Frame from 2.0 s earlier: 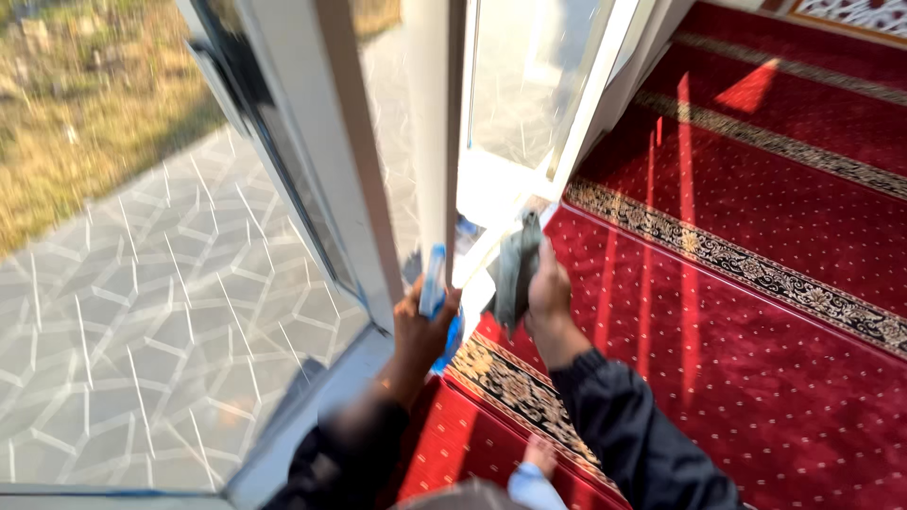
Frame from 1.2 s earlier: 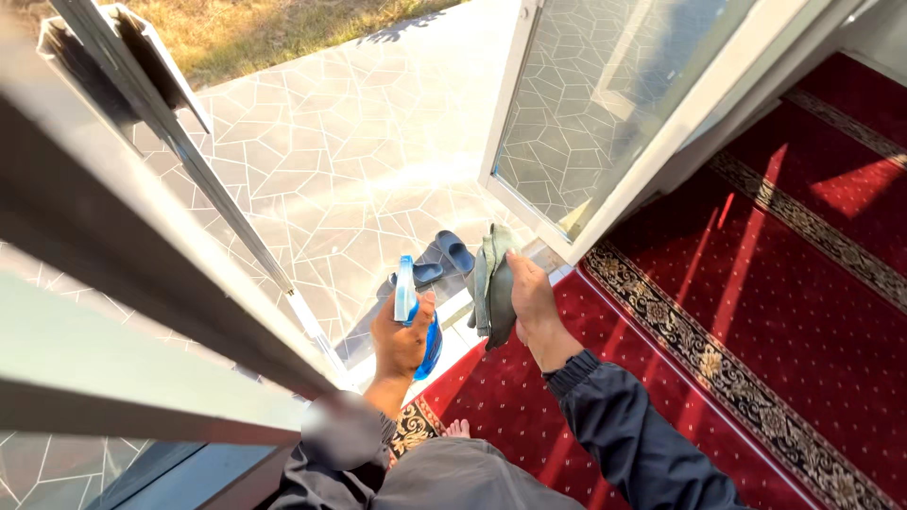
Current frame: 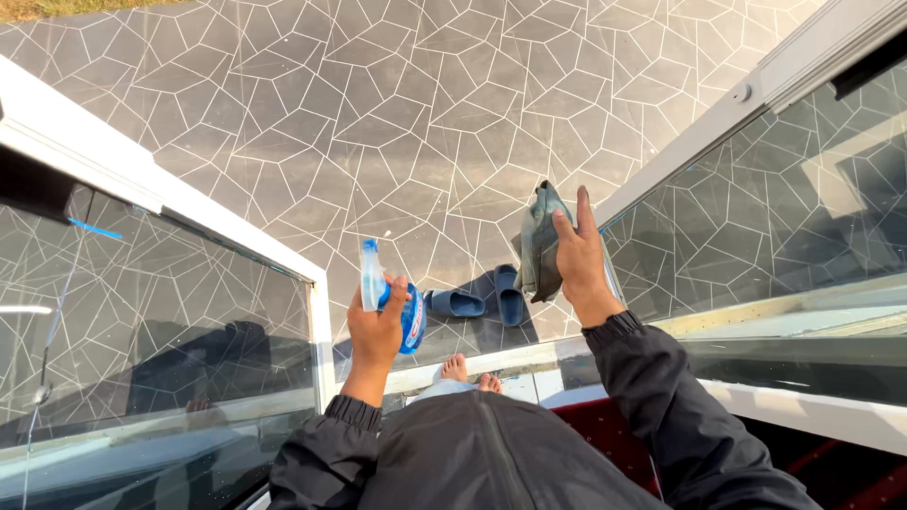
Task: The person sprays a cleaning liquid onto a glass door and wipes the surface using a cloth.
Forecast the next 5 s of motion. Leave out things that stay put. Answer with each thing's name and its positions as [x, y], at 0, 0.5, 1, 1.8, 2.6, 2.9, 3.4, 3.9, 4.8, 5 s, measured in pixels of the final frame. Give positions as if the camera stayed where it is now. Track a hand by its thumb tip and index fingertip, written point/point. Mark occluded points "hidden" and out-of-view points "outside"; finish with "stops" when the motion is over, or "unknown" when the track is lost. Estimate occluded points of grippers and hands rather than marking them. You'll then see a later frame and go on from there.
blue spray bottle: [395, 300] [445, 177] [502, 100] [401, 55] [362, 48] [373, 111] [364, 112] [362, 40] outside outside
gray-green cloth: [540, 244] [484, 141] [506, 72] [375, 40] [332, 46] [352, 124] [344, 127] [332, 37] outside outside
white-framed glass door: [156, 326] [156, 326] [156, 326] [159, 284] [280, 390] [327, 505] outside outside stops
left hand: [403, 282]/[396, 285] [448, 148]/[434, 144] [519, 88]/[507, 89] [24, 106]/[5, 133] [363, 233]/[335, 261] [419, 346]/[392, 366] [404, 337]/[396, 366] [402, 55]/[351, 44] outside outside
right hand: [560, 211]/[579, 186] [471, 165]/[468, 134] [503, 125]/[489, 94] [394, 60]/[391, 54] [358, 54]/[345, 53] [374, 118]/[361, 121] [363, 119]/[353, 123] [355, 44]/[352, 55] outside outside

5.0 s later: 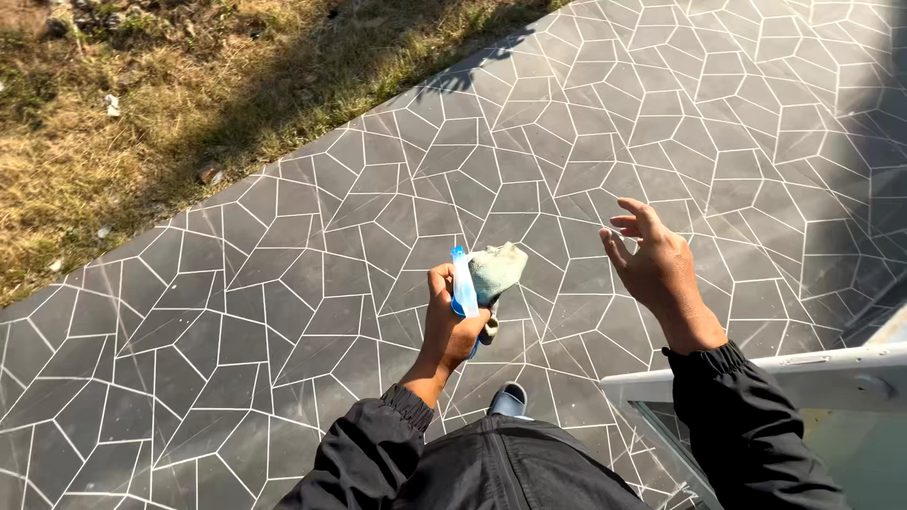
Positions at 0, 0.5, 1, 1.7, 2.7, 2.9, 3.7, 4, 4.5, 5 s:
blue spray bottle: [465, 295] [635, 261] [662, 228] [721, 263] outside outside [826, 509] outside outside outside
gray-green cloth: [495, 275] [677, 258] [702, 235] [755, 285] outside outside outside outside outside outside
white-framed glass door: [801, 432] [904, 450] outside outside hidden hidden hidden hidden hidden hidden
left hand: [486, 307]/[460, 269] [646, 279]/[642, 233] [666, 247]/[675, 206] [716, 283]/[742, 251] outside outside outside outside outside outside
right hand: [603, 235]/[622, 201] [793, 358]/[846, 327] [815, 381]/[832, 369] outside outside outside outside outside outside outside

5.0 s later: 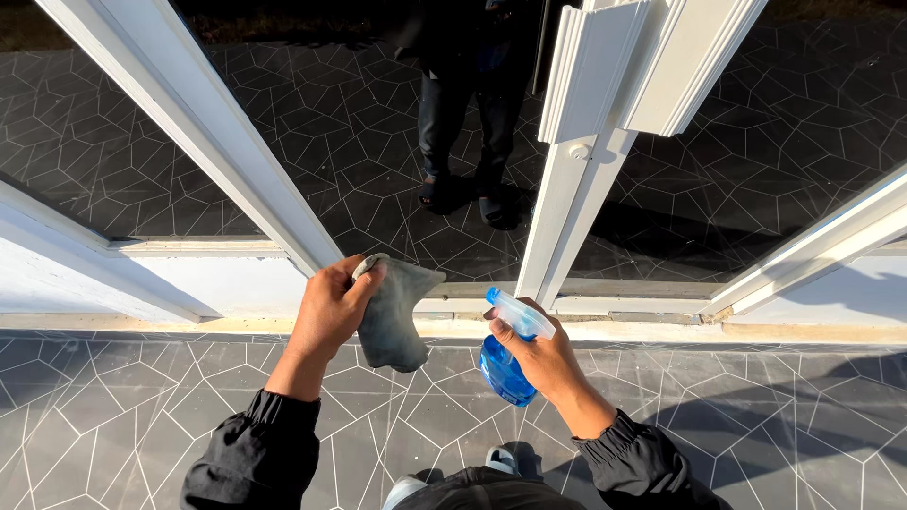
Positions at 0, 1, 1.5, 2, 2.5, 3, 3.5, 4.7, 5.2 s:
blue spray bottle: [512, 351] outside hidden hidden hidden hidden hidden outside outside
gray-green cloth: [394, 312] outside outside outside outside outside outside [150, 9] [164, 37]
left hand: [380, 267]/[372, 294] outside outside outside outside outside outside outside outside/[188, 11]

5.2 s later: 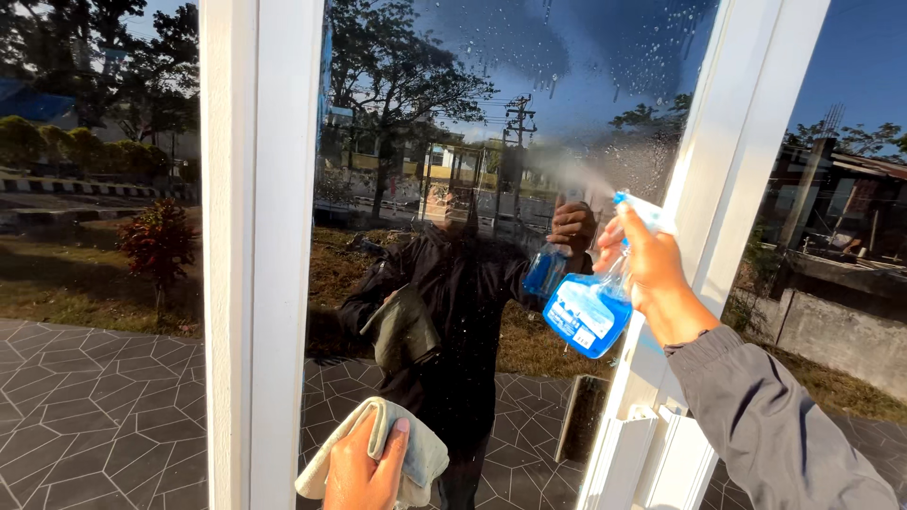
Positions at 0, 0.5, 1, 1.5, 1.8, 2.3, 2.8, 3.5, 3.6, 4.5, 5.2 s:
blue spray bottle: [602, 283] [500, 240] [526, 384] [603, 439] [605, 489] [634, 487] outside outside outside outside outside
gray-green cloth: [380, 450] [336, 471] [321, 470] [360, 399] [354, 376] [348, 473] outside outside outside outside outside
left hand: [403, 422]/[400, 431] [363, 438]/[358, 463] [348, 439]/[344, 462] [371, 362]/[369, 383] [350, 340]/[355, 361] [337, 438]/[342, 458] outside outside outside outside outside
right hand: [629, 204]/[616, 223] [511, 151]/[505, 175] [521, 311]/[516, 329] [622, 376]/[609, 383] [623, 425]/[613, 430] [674, 434]/[655, 442] [548, 501]/outside outside outside outside outside

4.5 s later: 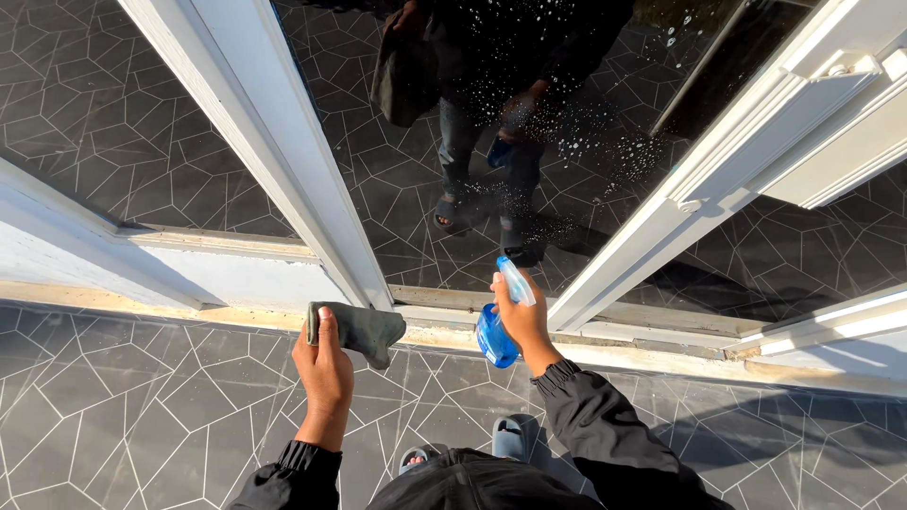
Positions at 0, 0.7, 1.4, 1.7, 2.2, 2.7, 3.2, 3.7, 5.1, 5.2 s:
blue spray bottle: [503, 315] [467, 334] [529, 390] [517, 398] [562, 321] [559, 288] [475, 279] [413, 280] [419, 286] [417, 286]
gray-green cloth: [357, 331] [327, 337] [378, 334] [414, 316] [563, 287] [598, 274] [485, 213] [489, 244] [475, 278] [468, 283]
left hand: [324, 310]/[337, 337] [291, 320]/[306, 347] [351, 318]/[362, 336] [400, 305]/[400, 322] [522, 294]/[532, 310] [536, 281]/[562, 282] [466, 234]/[493, 261] [415, 224]/[432, 267] [432, 299]/[436, 284] [423, 299]/[428, 292]
right hand: [499, 275]/[495, 277] [454, 294]/[460, 299] [533, 347]/[532, 355] [514, 354]/[514, 362] [555, 283]/[546, 284] [547, 274]/[574, 246] [551, 244]/[501, 253] [521, 248]/[525, 235] [469, 305]/[481, 289] [438, 310]/[463, 288]

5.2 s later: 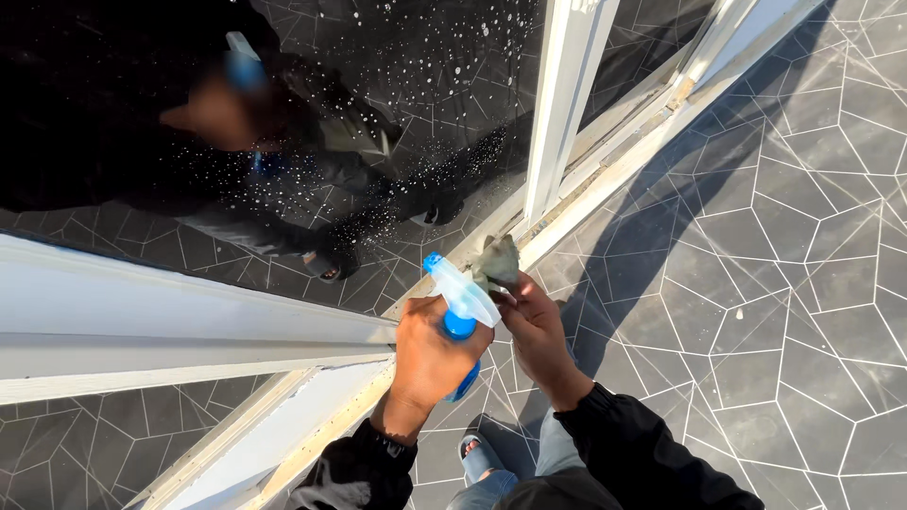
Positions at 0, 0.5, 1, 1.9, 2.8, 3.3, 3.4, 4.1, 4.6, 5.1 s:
blue spray bottle: [461, 320] [477, 336] [430, 357] [382, 345] stops
gray-green cloth: [495, 265] [492, 312] [525, 251] [512, 220] [470, 228] [409, 312] [414, 312] [495, 241] [479, 238] [409, 314]
left hand: [480, 327]/[475, 314] [492, 344]/[490, 323] [440, 348]/[431, 342] [387, 341]/[363, 329] stops
right hand: [496, 318]/[493, 274] [476, 333]/[471, 325] [535, 241]/[529, 233] [503, 213]/[518, 200] [467, 231]/[482, 212] [396, 326]/[387, 318] [407, 323]/[398, 318] [501, 236]/[516, 227] [476, 238]/[495, 222] [403, 324]/[396, 318]

